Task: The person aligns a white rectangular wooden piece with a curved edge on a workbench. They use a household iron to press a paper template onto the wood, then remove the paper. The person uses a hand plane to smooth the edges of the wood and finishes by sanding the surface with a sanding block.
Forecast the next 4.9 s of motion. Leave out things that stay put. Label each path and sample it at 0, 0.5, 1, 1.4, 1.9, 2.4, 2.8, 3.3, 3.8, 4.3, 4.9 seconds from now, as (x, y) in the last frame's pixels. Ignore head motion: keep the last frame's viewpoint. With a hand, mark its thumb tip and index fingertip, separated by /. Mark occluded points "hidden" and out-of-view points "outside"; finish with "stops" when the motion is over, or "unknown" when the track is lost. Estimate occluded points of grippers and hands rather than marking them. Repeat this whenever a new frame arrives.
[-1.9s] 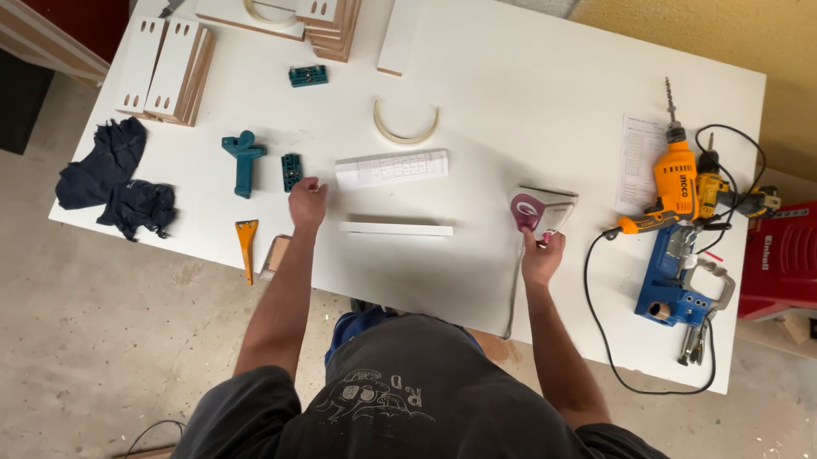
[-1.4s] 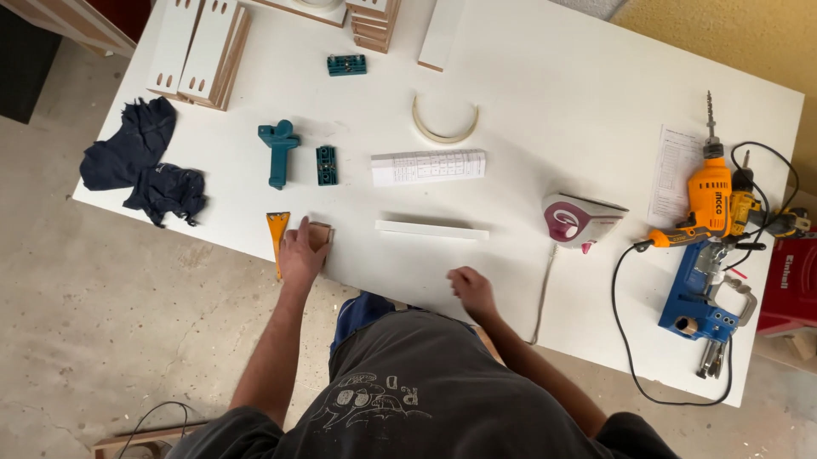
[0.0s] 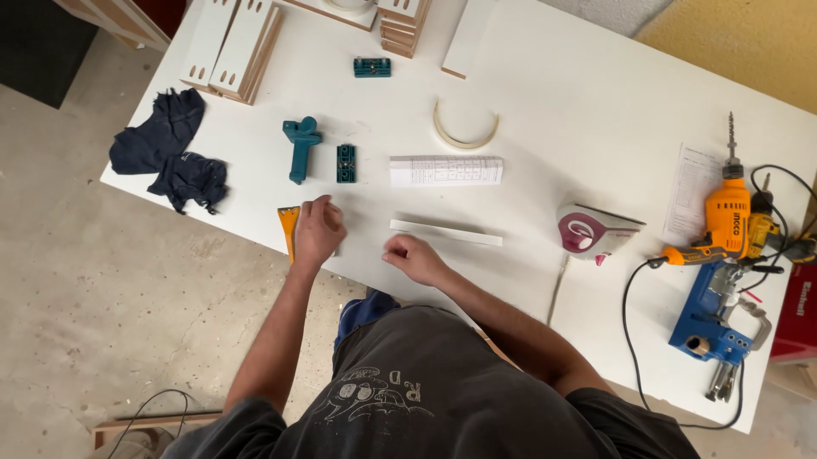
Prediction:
small wooden block: (332, 218) (508, 233) (499, 239) (440, 231) (395, 221) (490, 232) (517, 239) (471, 232) (395, 225) (440, 230) (509, 239)
left hand: (339, 230)/(328, 198) (386, 243)/(382, 214) (407, 233)/(406, 222) stops
right hand: (384, 258)/(385, 249) (495, 248)/(508, 225) (492, 253)/(498, 232) (435, 244)/(442, 227) (392, 235)/(400, 216) (485, 245)/(495, 228) (507, 250)/(519, 228) (465, 246)/(472, 230) (394, 235)/(399, 216) (439, 245)/(444, 224) (509, 250)/(514, 238)

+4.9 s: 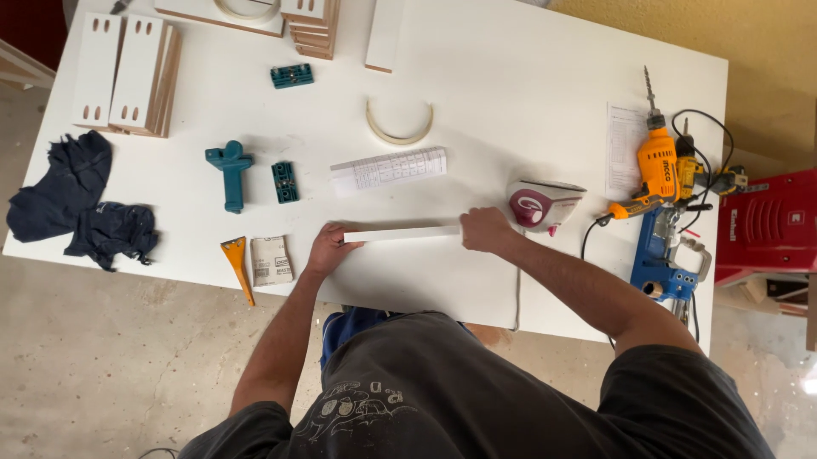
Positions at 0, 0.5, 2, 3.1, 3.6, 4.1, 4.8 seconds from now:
white board with pocket holes: (401, 233) (390, 221) (408, 251) (372, 304) (400, 297) (405, 337) outside
small wooden block: (463, 231) hidden (470, 248) stops
teal end cutter with handle: (231, 170) (231, 170) (359, 184) (421, 266) (397, 246) (284, 373) (228, 445)
left hand: (364, 245)/(359, 235) (362, 249)/(352, 251) (361, 204)/(371, 187) (416, 274)/(408, 268) (418, 268)/(397, 266) (299, 354)/(305, 357) (196, 456)/(277, 402)
right hand: (466, 240)/(469, 227) (441, 253)/(462, 220) (409, 228)/(412, 215) (405, 301)/(394, 249) (409, 296)/(405, 277) (406, 343)/(397, 334) outside

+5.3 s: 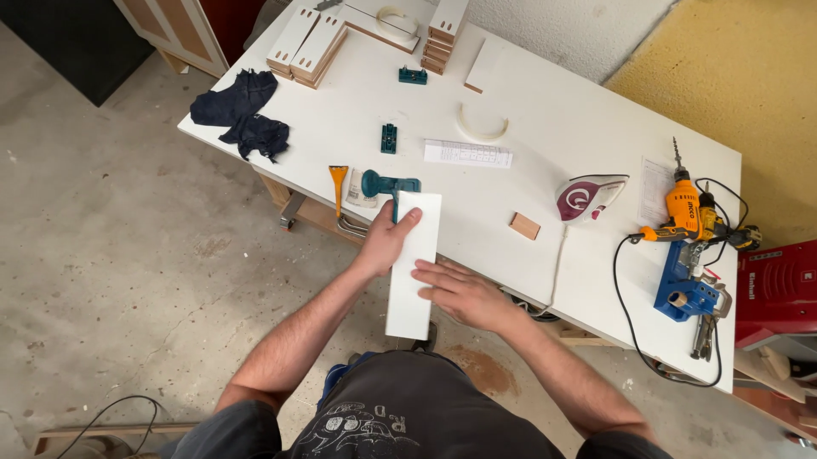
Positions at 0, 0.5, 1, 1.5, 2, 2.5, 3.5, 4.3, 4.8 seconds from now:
white board with pocket holes: (414, 265) (401, 310) (420, 280) (478, 254) (485, 247) (487, 201) (348, 83) (433, 230) (434, 235)
teal end cutter with handle: (389, 189) (447, 257) (403, 213) (364, 241) (334, 147) (335, 114) (338, 98) stops
small teal edge trimmer: (388, 138) (388, 138) (388, 138) (388, 138) (388, 138) (388, 138) (392, 127) (377, 281) (371, 272)
left hand: (421, 209)/(413, 207) (440, 288)/(440, 275) (426, 246)/(421, 231) (386, 250)/(375, 249) (333, 161)/(323, 154) (340, 124)/(325, 119) (352, 82)/(350, 79) (419, 239)/(445, 221) (431, 244)/(455, 225)
right hand: (432, 297)/(422, 295) (451, 300)/(431, 236) (417, 301)/(421, 280) (480, 259)/(480, 244) (483, 229)/(487, 226) (482, 193)/(482, 195) (375, 120)/(400, 120) (382, 271)/(384, 274) (382, 263)/(392, 272)

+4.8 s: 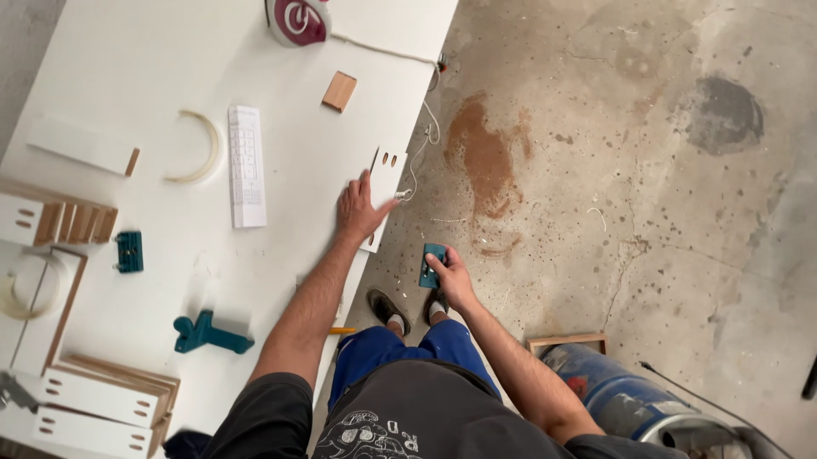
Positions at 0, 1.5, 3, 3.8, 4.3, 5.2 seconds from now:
white board with pocket holes: (383, 198) (384, 198) (385, 196) (398, 234) (390, 191) (387, 196)
small teal edge trimmer: (433, 265) (388, 238) (439, 290) (421, 281) (393, 236) (387, 259)
left hand: (396, 201)/(366, 172) (379, 192)/(379, 172) (394, 211)/(378, 173) (345, 215)/(396, 237) (383, 193)/(376, 173) (385, 191)/(385, 170)
right hand: (428, 257)/(433, 243) (383, 223)/(387, 223) (436, 261)/(430, 276) (418, 249)/(412, 255) (395, 214)/(385, 226) (390, 247)/(395, 244)

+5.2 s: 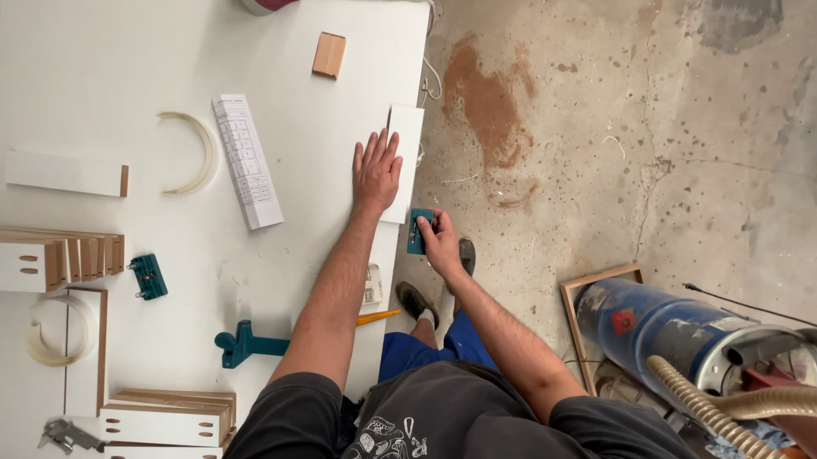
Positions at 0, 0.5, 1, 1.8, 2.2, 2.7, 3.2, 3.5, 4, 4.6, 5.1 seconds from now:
small wooden block: (328, 55) (328, 55) (328, 55) (328, 55) (328, 55) (328, 55) (328, 55) (328, 55) (328, 55) (299, 62) (326, 231)
small teal edge trimmer: (420, 231) (413, 226) (420, 175) (476, 156) (483, 262) (457, 260) (273, 278) (266, 279) stops
piece of sandpaper with printed back: (371, 284) (371, 284) (371, 284) (371, 284) (371, 284) (371, 284) (353, 289) (351, 238) (326, 279) (302, 245) (317, 233)
left hand: (402, 158)/(397, 134) (401, 158)/(398, 134) (400, 156)/(398, 131) (403, 156)/(397, 131) (416, 169)/(393, 129) (433, 207)/(403, 187) (288, 285)/(261, 283) (283, 288)/(246, 283) (316, 275)/(319, 266) (302, 251)/(288, 249) (305, 245)/(311, 230)
right hand: (421, 218)/(424, 214) (410, 213)/(418, 209) (414, 157)/(423, 159) (467, 138)/(476, 146) (479, 249)/(485, 254) (450, 255)/(459, 254) (369, 279)/(360, 264) (361, 247)/(361, 244) (350, 160)/(344, 160) (292, 75)/(303, 46) (331, 252)/(323, 223)

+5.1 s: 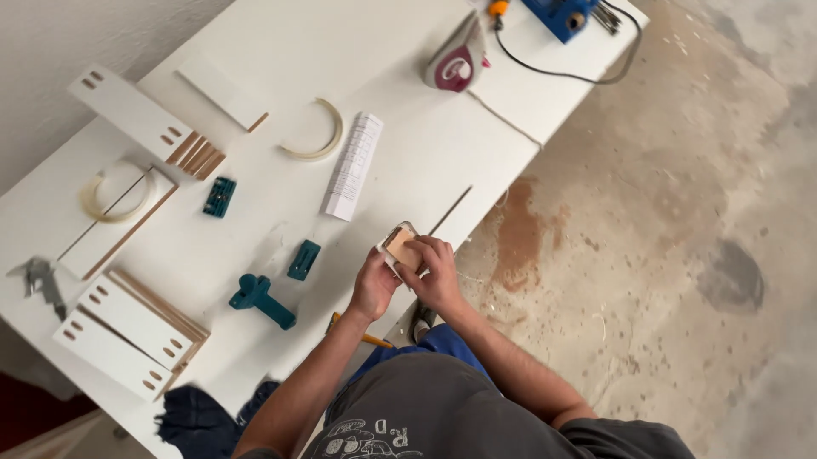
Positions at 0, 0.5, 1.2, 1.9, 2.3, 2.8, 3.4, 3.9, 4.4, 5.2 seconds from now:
white board with pocket holes: (457, 223) (457, 223) (457, 223) (457, 223) (457, 223) (457, 223) (457, 238) stops
small wooden block: (405, 249) (416, 300) (453, 326) (438, 319) (482, 324) (476, 333) (454, 283) (474, 242) (471, 244) (483, 231)
piece of sandpaper with printed back: (393, 246) (407, 294) (448, 317) (435, 324) (477, 338) (472, 347) (449, 291) (467, 245) (465, 246) (476, 233)
orange scraper: (364, 335) (364, 335) (364, 335) (364, 335) (366, 337) (335, 276) stops
left hand: (384, 249)/(392, 242) (412, 298)/(412, 292) (444, 322)/(441, 313) (440, 326)/(432, 319) (363, 347)/(377, 328) (406, 260)/(412, 250) (463, 227)/(470, 210) stops
right hand: (396, 266)/(407, 242) (400, 317)/(421, 302) (434, 343)/(480, 308) (430, 334)/(436, 320) (481, 322)/(488, 316) (467, 336)/(480, 329) (444, 288)/(456, 281) (466, 249)/(474, 242) (460, 245)/(465, 241) (473, 233)/(477, 227)

